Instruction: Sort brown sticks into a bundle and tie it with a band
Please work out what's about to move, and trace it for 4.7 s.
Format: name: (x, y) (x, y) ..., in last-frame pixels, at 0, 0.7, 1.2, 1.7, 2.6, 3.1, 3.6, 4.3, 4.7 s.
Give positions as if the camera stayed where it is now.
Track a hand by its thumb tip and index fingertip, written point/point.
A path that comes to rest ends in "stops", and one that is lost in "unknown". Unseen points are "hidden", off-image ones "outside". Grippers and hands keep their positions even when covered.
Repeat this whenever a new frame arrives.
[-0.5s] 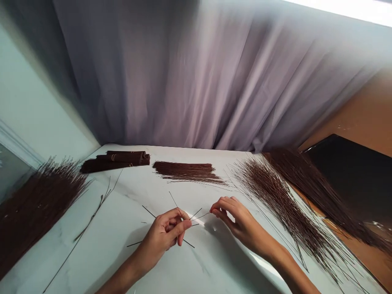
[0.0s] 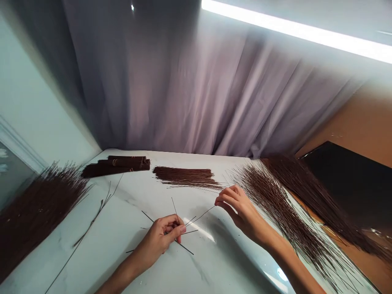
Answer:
brown stick: (178, 229) (182, 225) (198, 236) hidden hidden hidden hidden hidden hidden
thin brown strand: (190, 223) (191, 220) (213, 217) hidden hidden hidden hidden hidden hidden
brown stick: hidden hidden hidden hidden hidden (180, 216) (180, 216) (177, 237) (180, 240)
thin brown strand: hidden hidden hidden hidden (219, 201) (204, 211) (199, 204) (186, 224) (188, 227)
left hand: (187, 225)/(183, 235) (187, 222)/(183, 233) (190, 248)/(191, 239) (172, 237)/(171, 246) (173, 238)/(176, 248) (177, 215)/(177, 224) (186, 211)/(183, 221) (194, 234)/(193, 249) (195, 234)/(193, 251)
right hand: (223, 203)/(218, 206) (212, 214)/(202, 211) (218, 201)/(212, 213) (255, 184)/(259, 180) (236, 206)/(241, 214) (220, 220)/(215, 219) (216, 226)/(210, 222) (207, 221)/(206, 229) (209, 232)/(206, 241)

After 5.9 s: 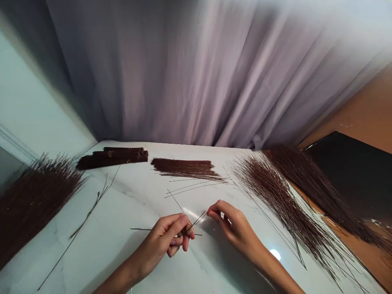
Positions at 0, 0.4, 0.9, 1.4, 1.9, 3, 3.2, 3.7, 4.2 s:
brown stick: (191, 227) (187, 223) (183, 231) (179, 232) (182, 220) hidden hidden hidden hidden
thin brown strand: (186, 216) (187, 219) (193, 225) (183, 213) (202, 209) hidden hidden hidden hidden
brown stick: (167, 232) (167, 232) (167, 232) (167, 232) (167, 232) (171, 237) (171, 239) (179, 218) (174, 211)
thin brown strand: hidden hidden hidden hidden hidden hidden hidden (195, 186) (185, 210)
left hand: (189, 214)/(192, 237) (192, 218)/(187, 227) (190, 226)/(186, 236) (195, 230)/(191, 237) (188, 217)/(185, 226) (176, 233)/(176, 243) (177, 229)/(176, 242) (177, 218)/(179, 227) (180, 206)/(179, 216)
right hand: (212, 211)/(210, 219) (213, 213)/(211, 220) (219, 211)/(216, 215) (207, 215)/(190, 209) (224, 207)/(216, 204) (274, 174)/(277, 181) (268, 175)/(279, 169) (211, 186)/(210, 190) (207, 215)/(208, 226)

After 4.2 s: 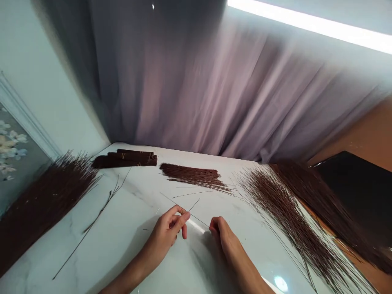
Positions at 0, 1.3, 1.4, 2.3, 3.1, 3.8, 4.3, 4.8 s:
brown stick: (186, 214) (194, 217) (191, 236) (194, 217) (197, 215) (196, 223) (197, 222) (220, 231)
thin brown strand: (193, 216) (194, 220) (198, 229) (196, 218) (201, 215) (202, 222) (207, 220) (229, 218)
left hand: (190, 211)/(188, 221) (197, 217)/(194, 231) (203, 236)/(199, 251) (193, 210)/(192, 226) (197, 210)/(199, 222) (200, 221)/(196, 231) (201, 222)/(196, 231) (225, 237)/(215, 242)
right hand: (215, 223)/(215, 235) (212, 243)/(207, 250) (210, 243)/(209, 254) (216, 236)/(213, 246) (228, 210)/(226, 214) (229, 209)/(223, 206) (225, 216)/(212, 211) (227, 222)/(217, 234)

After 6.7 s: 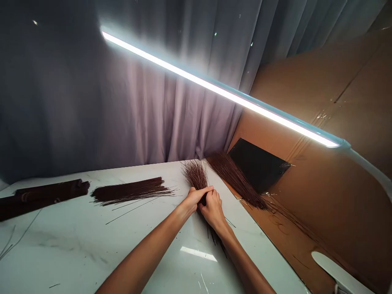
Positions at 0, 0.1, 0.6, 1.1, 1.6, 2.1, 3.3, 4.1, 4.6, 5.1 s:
loose bundle of brown sticks: (203, 196) (200, 195) (185, 172) (183, 170) (156, 171) (130, 177) (120, 172) (136, 181) (138, 178) (126, 173)
right hand: (203, 203)/(204, 191) (202, 201)/(202, 188) (191, 196)/(197, 177) (205, 181)/(201, 183) (215, 157)/(214, 158) (148, 178)/(142, 172) (145, 215)/(143, 213) (172, 201)/(156, 205) (160, 203)/(147, 208) (159, 211)/(143, 215)

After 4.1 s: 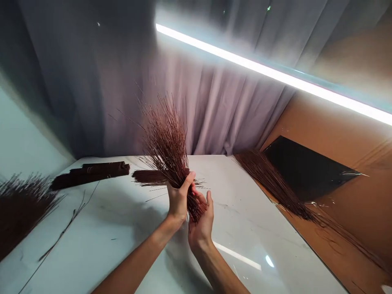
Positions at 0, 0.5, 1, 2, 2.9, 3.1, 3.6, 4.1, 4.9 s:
loose bundle of brown sticks: (178, 167) (180, 166) (171, 160) (186, 166) (200, 182) (199, 182) (192, 183) (190, 186) (193, 177)
left hand: (192, 170)/(190, 181) (197, 174)/(192, 190) (189, 163)/(183, 182) (203, 176)/(195, 196) (196, 216)/(198, 208) (194, 215)/(197, 205) (194, 208)/(199, 203) (190, 206)/(191, 203) (195, 211)/(196, 208)
right hand: (207, 191)/(192, 192) (197, 191)/(184, 194) (197, 198)/(181, 199) (207, 202)/(197, 209) (177, 188)/(186, 190) (175, 189)/(187, 196) (171, 197)/(185, 178) (165, 203)/(181, 185) (171, 186)/(181, 192)

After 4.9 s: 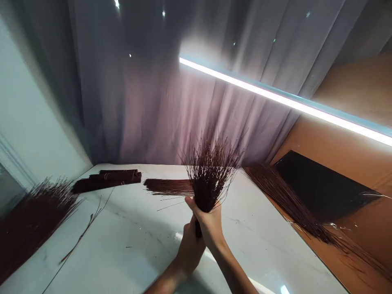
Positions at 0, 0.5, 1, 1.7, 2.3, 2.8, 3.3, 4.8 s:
loose bundle of brown sticks: (206, 189) (221, 193) (215, 183) (177, 173) (175, 166) (183, 169) (195, 175) (203, 201)
left hand: (208, 224)/(208, 221) (212, 225)/(204, 203) (233, 215)/(216, 178) (186, 163)/(186, 169) (183, 160)/(182, 167) (198, 166)/(192, 174) (214, 180)/(206, 177) (202, 213)/(197, 196)
right hand: (188, 197)/(196, 203) (201, 193)/(205, 199) (196, 196)/(200, 179) (195, 215)/(183, 212) (188, 227)/(189, 203) (180, 209)/(183, 203) (193, 212)/(198, 221) (216, 165)/(214, 182)

